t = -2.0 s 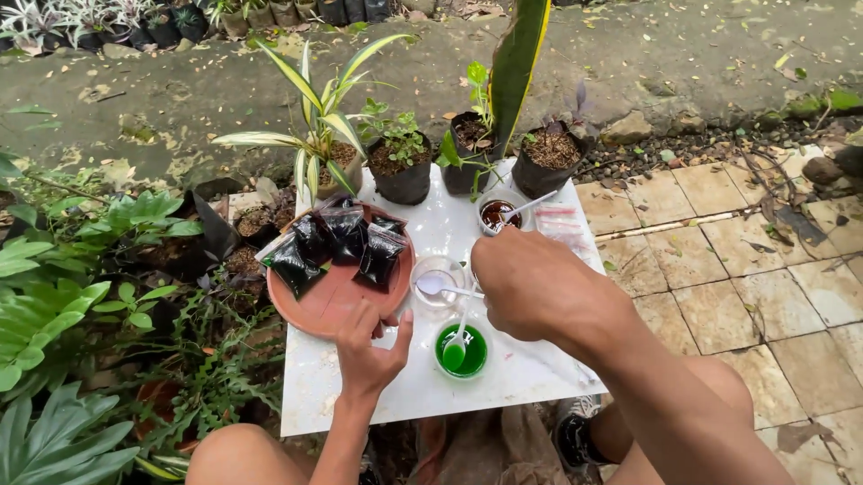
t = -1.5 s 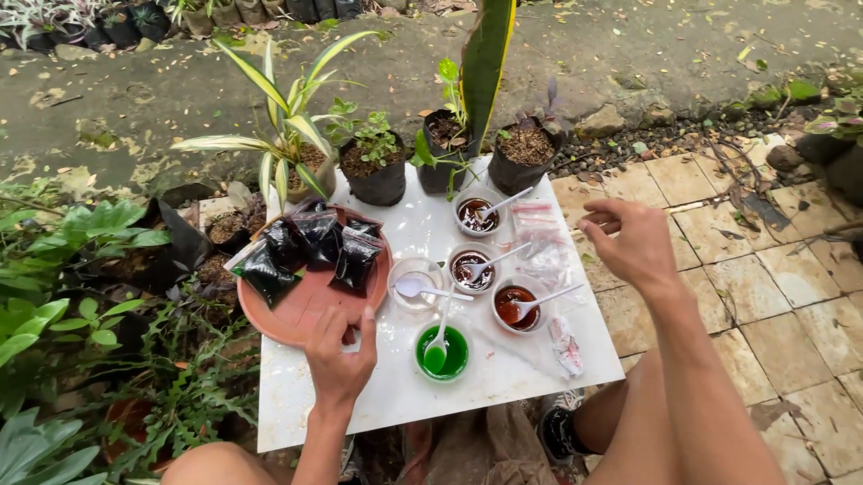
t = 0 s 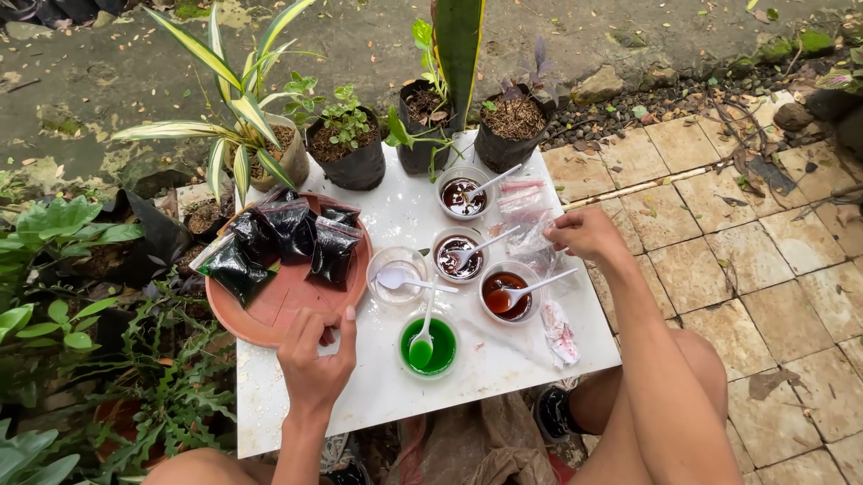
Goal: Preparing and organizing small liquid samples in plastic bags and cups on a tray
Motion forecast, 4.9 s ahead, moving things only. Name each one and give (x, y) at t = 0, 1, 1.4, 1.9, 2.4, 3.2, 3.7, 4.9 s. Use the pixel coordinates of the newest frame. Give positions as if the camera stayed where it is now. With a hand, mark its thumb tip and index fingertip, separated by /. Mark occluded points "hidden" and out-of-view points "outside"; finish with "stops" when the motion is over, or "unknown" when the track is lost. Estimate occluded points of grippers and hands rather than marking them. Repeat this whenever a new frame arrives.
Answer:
small empty clear zip bag: hidden hidden (534, 231) (540, 219) (554, 216) (466, 346) (468, 351) (476, 351)
left hand: (347, 312)/(345, 328) (345, 311)/(340, 330) (343, 312)/(340, 330) (343, 313)/(339, 330) (346, 313)/(342, 334) (456, 380)/(429, 358) (455, 376)/(431, 345) (443, 383)/(420, 328)
right hand: (544, 234)/(550, 231) (554, 236)/(548, 222) (545, 223)/(550, 233) (561, 208)/(556, 216) (571, 197)/(560, 203) (479, 346)/(472, 348) (482, 346)/(478, 350) (496, 340)/(490, 341)

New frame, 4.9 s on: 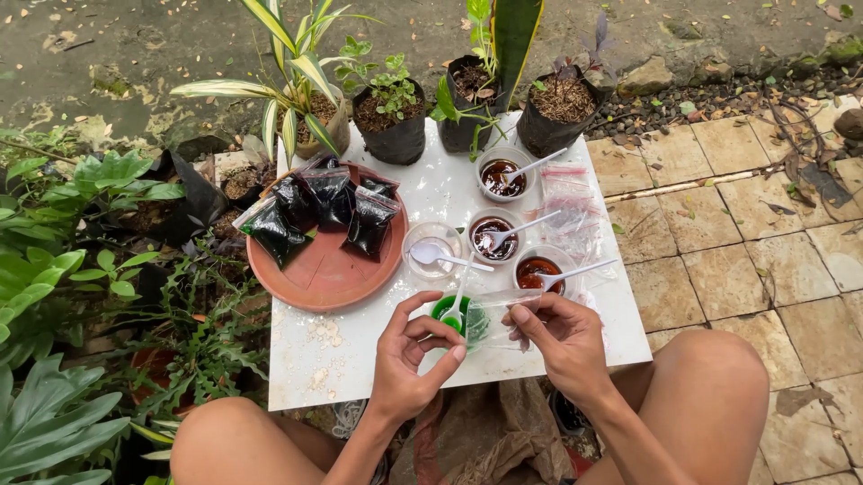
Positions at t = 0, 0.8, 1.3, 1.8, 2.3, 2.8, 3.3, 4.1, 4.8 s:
small empty clear zip bag: (496, 321) (451, 334) (346, 343) (349, 328) (357, 346) (378, 349) (377, 354) (372, 343) (368, 347)
crumpled red-stained white tissue: (586, 319) (586, 319) (586, 319) (588, 318) (589, 323) (598, 328) (495, 406) (357, 373) (341, 375)
left hand: (462, 347)/(443, 294) (425, 333)/(398, 281) (324, 349)/(308, 320) (335, 343)/(333, 326) (327, 340)/(332, 336) (350, 354)/(343, 336) (342, 367)/(338, 346) (345, 367)/(347, 371) (335, 374)/(344, 375)
right hand: (516, 312)/(510, 313) (478, 370)/(458, 337) (627, 297)/(625, 285) (583, 332)/(601, 324) (591, 332)/(600, 329) (601, 334)/(611, 331) (509, 412)/(510, 401) (361, 367)/(368, 348) (356, 369)/(354, 343)

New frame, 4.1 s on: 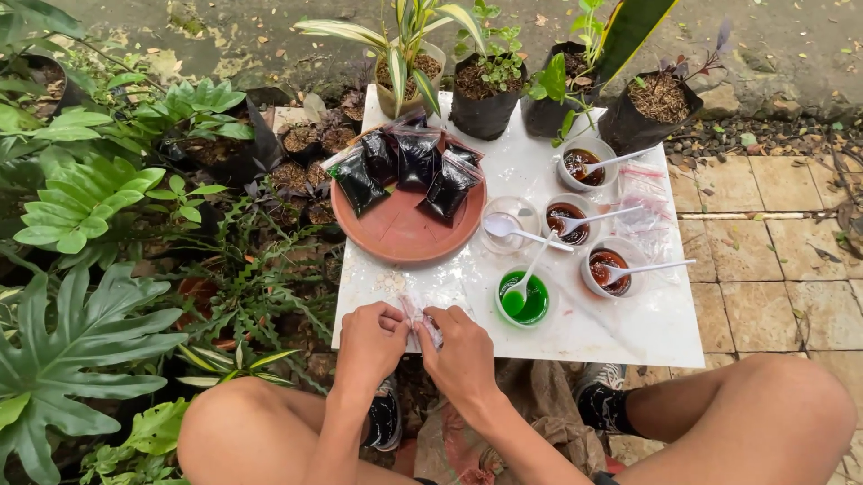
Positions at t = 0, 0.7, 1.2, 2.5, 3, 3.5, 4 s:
small empty clear zip bag: (434, 304) (433, 306) (434, 315) (431, 316) (431, 320) stops
crumpled red-stained white tissue: (423, 327) (410, 327) (412, 336) (436, 341) (449, 345) (471, 333) (459, 321)
right hand: (421, 325)/(427, 309) (417, 325)/(417, 301) (421, 341)/(419, 315) (446, 348)/(441, 325) (451, 347)/(449, 321) (469, 335)/(471, 310) (459, 327)/(456, 303)

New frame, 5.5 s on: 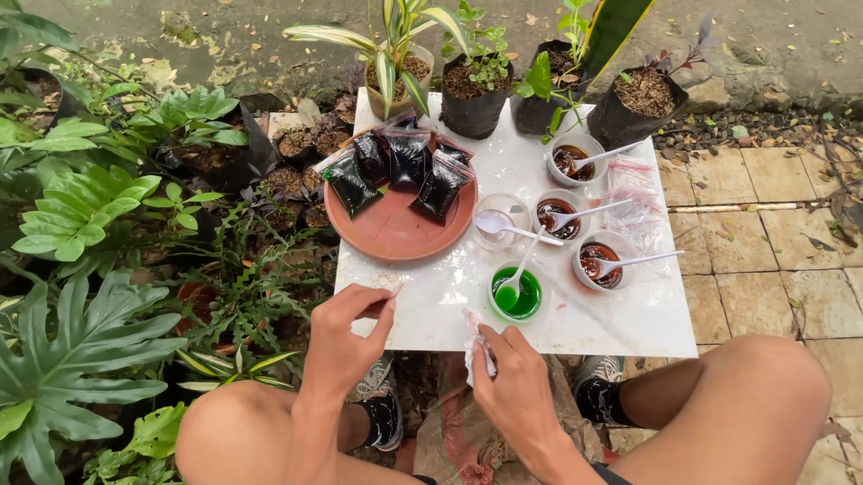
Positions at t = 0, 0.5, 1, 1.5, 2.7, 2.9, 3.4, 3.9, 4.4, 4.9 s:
small empty clear zip bag: (421, 304) (435, 317) (426, 312) (423, 321) (414, 313) (413, 325) (414, 325) (407, 322) (402, 326) (407, 320)
crumpled red-stained white tissue: (476, 350) (510, 366) (414, 341) (434, 336) (398, 318) (423, 303) (429, 301) (446, 299) (409, 303) (385, 335)
left hand: (392, 305)/(394, 297) (407, 330)/(411, 327) (396, 323)/(392, 307) (391, 327)/(375, 293) (392, 326)/(377, 293) (391, 328)/(378, 298) (389, 332)/(383, 310) (371, 336)/(366, 316) (377, 338)/(367, 309) (376, 337)/(367, 303)
right hand: (477, 348)/(482, 320) (511, 367)/(513, 338) (422, 349)/(415, 323) (436, 339)/(428, 311) (411, 326)/(401, 308) (435, 314)/(427, 303) (440, 318)/(432, 301) (454, 313)/(449, 294) (423, 318)/(415, 304) (403, 347)/(394, 323)

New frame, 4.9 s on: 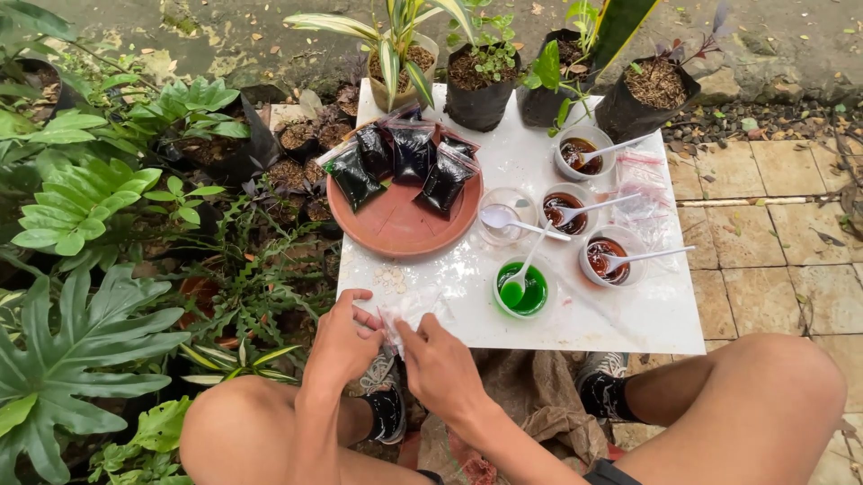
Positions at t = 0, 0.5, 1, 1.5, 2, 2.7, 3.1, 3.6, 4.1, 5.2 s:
small empty clear zip bag: (413, 315) (414, 323) (416, 323) (418, 320) (424, 298) (428, 301) (425, 306) (438, 297) (419, 290) (419, 291)
crumpled red-stained white tissue: (391, 330) (442, 310) (480, 332) (477, 331) (490, 346) (481, 332) (453, 312) (494, 306) (495, 328) (441, 291)
left hand: (382, 332)/(373, 298) (383, 332)/(372, 298) (382, 333)/(374, 299) (380, 329)/(374, 294) (395, 294)/(381, 258) (424, 293)/(393, 249) (434, 303)/(404, 250) (411, 291)/(377, 251) (426, 322)/(427, 274) (409, 317)/(416, 272)
right hand: (409, 342)/(400, 318) (444, 329)/(437, 296) (485, 337)/(480, 303) (482, 341)/(474, 311) (496, 353)/(492, 321) (488, 335)/(491, 307) (458, 322)/(453, 285) (502, 310)/(506, 281) (497, 330)/(493, 302) (451, 306)/(442, 284)

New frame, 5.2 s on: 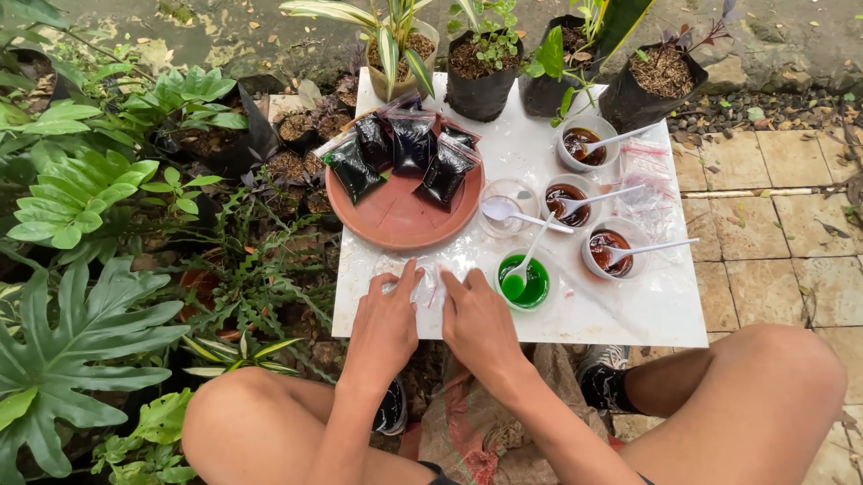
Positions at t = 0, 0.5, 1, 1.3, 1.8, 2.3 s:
crumpled red-stained white tissue: (441, 283) (457, 348) (501, 364) (519, 379) (526, 383) (531, 385)
left hand: (408, 308)/(415, 263) (422, 310)/(418, 260) (437, 304)/(436, 258) (428, 305)/(439, 256) (434, 306)/(439, 256) (415, 308)/(435, 256)
right hand: (451, 298)/(442, 276) (460, 345)/(446, 328) (506, 366)/(490, 339) (525, 381)/(509, 352) (534, 384)/(518, 358) (538, 387)/(523, 360)

